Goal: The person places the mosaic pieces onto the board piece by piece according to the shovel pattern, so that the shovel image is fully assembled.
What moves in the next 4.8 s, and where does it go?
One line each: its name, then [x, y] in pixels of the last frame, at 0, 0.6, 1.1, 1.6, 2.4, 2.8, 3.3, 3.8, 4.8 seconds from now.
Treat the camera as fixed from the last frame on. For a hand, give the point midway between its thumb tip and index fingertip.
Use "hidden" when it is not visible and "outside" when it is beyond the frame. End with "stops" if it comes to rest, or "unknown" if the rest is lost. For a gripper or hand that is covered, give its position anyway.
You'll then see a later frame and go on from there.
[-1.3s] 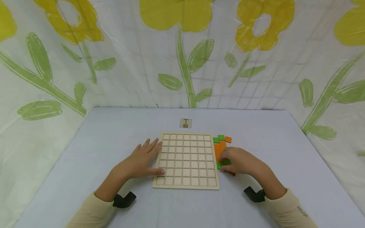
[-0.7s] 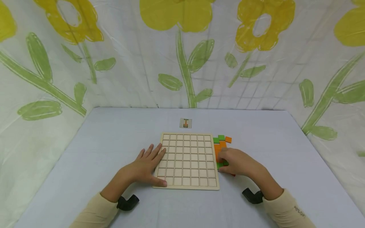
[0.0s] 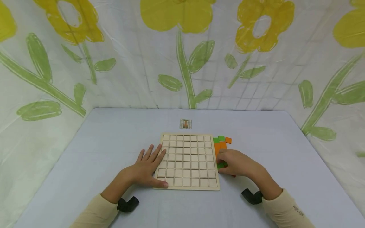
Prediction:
green square tile: [221, 165] [217, 162] [208, 154] [201, 149] [194, 144] [191, 142] [189, 140] [185, 138] [180, 136]
right hand: [216, 170] [214, 165] [205, 158] [197, 153] [190, 148] [188, 146] [186, 144] [181, 143] [176, 141]

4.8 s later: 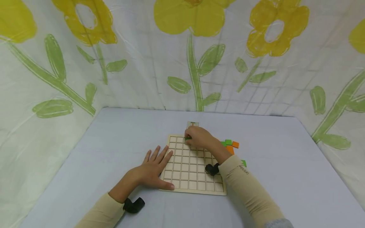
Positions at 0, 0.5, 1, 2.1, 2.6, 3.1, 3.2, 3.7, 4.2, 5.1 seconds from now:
right hand: [184, 143] [183, 143] [183, 145] [190, 152] [206, 142] [220, 142] [220, 143] [221, 143] [222, 142] [222, 140]

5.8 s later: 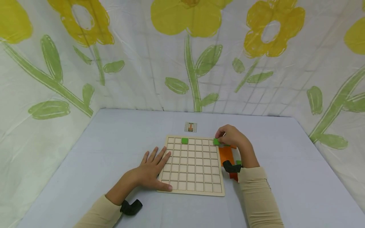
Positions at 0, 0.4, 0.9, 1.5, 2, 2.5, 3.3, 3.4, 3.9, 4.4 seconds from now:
green square tile: [217, 142] [213, 142] [207, 142] [200, 143] [197, 142] [194, 143] [191, 141] stops
right hand: [216, 140] [211, 140] [206, 140] [199, 140] [195, 140] [192, 141] [189, 142] [190, 142] [207, 138] [205, 139]

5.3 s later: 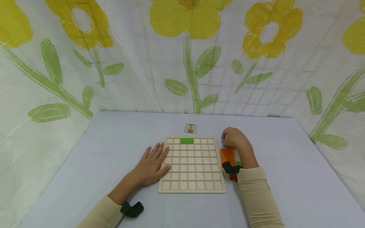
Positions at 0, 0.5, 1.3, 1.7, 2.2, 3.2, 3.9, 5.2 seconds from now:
green square tile: hidden hidden [219, 139] [218, 137] [213, 138] [203, 140] [199, 143] [198, 143]
right hand: [223, 141] [220, 142] [219, 141] [216, 139] [208, 139] [197, 143] [196, 142] [215, 142]

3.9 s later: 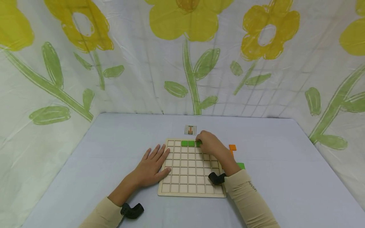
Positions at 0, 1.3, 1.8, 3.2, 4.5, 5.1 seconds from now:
orange square tile: [233, 148] hidden [233, 147] [232, 147] [222, 146] [216, 147]
right hand: [196, 143] [215, 143] [232, 149] [231, 148] [221, 147] [215, 148]

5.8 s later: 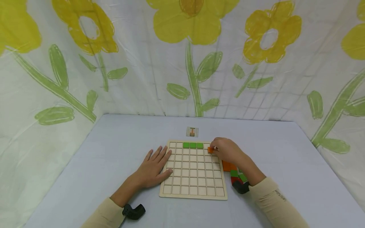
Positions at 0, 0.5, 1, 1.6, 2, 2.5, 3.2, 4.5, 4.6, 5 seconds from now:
orange square tile: [210, 150] [206, 151] [202, 151] [196, 152] [194, 152] stops
right hand: [209, 154] [205, 153] [201, 153] [195, 154] [194, 155] [192, 154] [197, 161] [232, 156] stops

